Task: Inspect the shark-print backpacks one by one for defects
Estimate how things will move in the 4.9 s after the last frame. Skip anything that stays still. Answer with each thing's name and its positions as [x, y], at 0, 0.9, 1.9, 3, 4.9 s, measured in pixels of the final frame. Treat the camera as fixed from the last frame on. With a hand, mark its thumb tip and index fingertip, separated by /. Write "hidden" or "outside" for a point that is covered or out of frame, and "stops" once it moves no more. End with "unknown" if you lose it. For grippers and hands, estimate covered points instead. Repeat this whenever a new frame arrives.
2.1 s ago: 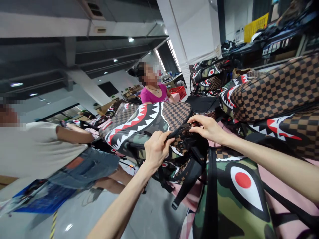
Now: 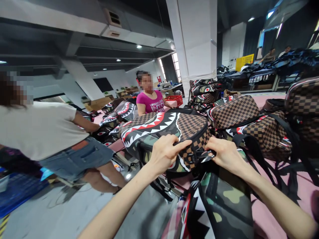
shark-print camo and checkered backpack: [167, 135] [172, 139] [173, 139] [169, 139] [161, 126]
shark-print camo and checkered backpack: [219, 209] [219, 209] [219, 209] [219, 209] [240, 207]
left hand: [178, 145]/[191, 141] [194, 159]/[194, 162] [193, 161]/[195, 166] [172, 144]/[171, 142] [169, 128]/[167, 127]
right hand: [209, 150]/[206, 151] [207, 159]/[207, 157] [205, 161]/[206, 161] [230, 146]/[226, 148] [248, 155]/[248, 160]

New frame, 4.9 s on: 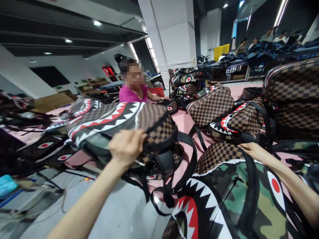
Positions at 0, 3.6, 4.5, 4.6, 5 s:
shark-print camo and checkered backpack: [229, 199] outside outside outside outside
left hand: [139, 132]/[137, 130] outside/[196, 221] outside/[197, 220] outside/[195, 217] outside/[193, 206]
right hand: [236, 149]/[235, 153] outside outside outside outside

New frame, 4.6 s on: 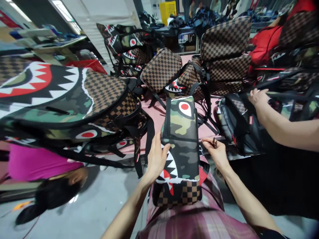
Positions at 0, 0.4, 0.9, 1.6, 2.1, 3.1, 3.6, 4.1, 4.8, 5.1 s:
shark-print camo and checkered backpack: [179, 149] [180, 146] [180, 140] [184, 147] [184, 147] [178, 140] [178, 142] [175, 140] [171, 139] [171, 138]
small thread snips: [214, 143] [220, 133] [200, 136] [203, 146] [194, 158] hidden hidden [209, 152] [180, 151] [178, 151]
left hand: [167, 143]/[160, 130] [166, 141]/[159, 128] [165, 128]/[166, 122] [175, 137]/[176, 127] [186, 144]/[185, 142] [173, 168]/[178, 164] [175, 163]/[175, 172] [176, 155]/[177, 158] [169, 157]/[160, 161] [168, 156]/[160, 160]
right hand: [204, 143]/[202, 142] [206, 134]/[205, 136] [195, 133]/[191, 131] [195, 144]/[194, 147] [197, 156]/[189, 153] [177, 169]/[178, 176] [182, 171]/[177, 170] [199, 151]/[196, 147] [184, 152]/[183, 150] [182, 150]/[180, 148]

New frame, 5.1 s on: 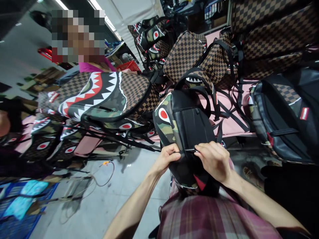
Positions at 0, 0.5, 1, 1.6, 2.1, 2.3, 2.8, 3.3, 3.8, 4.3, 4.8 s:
small thread snips: [192, 151] [190, 151] [189, 150] [190, 149] [194, 149] [190, 154] [192, 152] [198, 141] [192, 150] stops
left hand: [182, 155]/[176, 157] [181, 155]/[175, 156] [182, 154]/[175, 157] [184, 154]/[176, 157] [186, 154]/[182, 159] [185, 155]/[181, 159] [185, 153]/[181, 158] [185, 153]/[183, 156] stops
right hand: [196, 151]/[195, 149] [194, 151]/[194, 148] [196, 150]/[194, 150] [195, 150]/[194, 148] [191, 148]/[188, 144] [189, 147]/[186, 151] [191, 148]/[186, 150] [197, 149]/[199, 141] [198, 150]/[197, 149] [196, 150]/[196, 150] [199, 152]/[196, 157]

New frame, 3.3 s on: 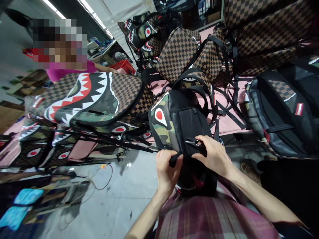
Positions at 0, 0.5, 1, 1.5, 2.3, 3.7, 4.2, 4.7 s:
shark-print camo and checkered backpack: [180, 138] [183, 138] [183, 138] [184, 139] [182, 139] hidden [153, 113] [149, 142]
small thread snips: [194, 143] [189, 152] [187, 153] [186, 153] [199, 141] hidden hidden hidden
silver pen: hidden hidden hidden hidden hidden [156, 96] [161, 87] [183, 129]
right hand: [194, 151]/[196, 142] [194, 152]/[193, 151] [192, 152]/[192, 152] [195, 154]/[192, 160] [190, 146]/[192, 141] [159, 95]/[160, 96] [164, 85]/[161, 87] [178, 130]/[169, 128]

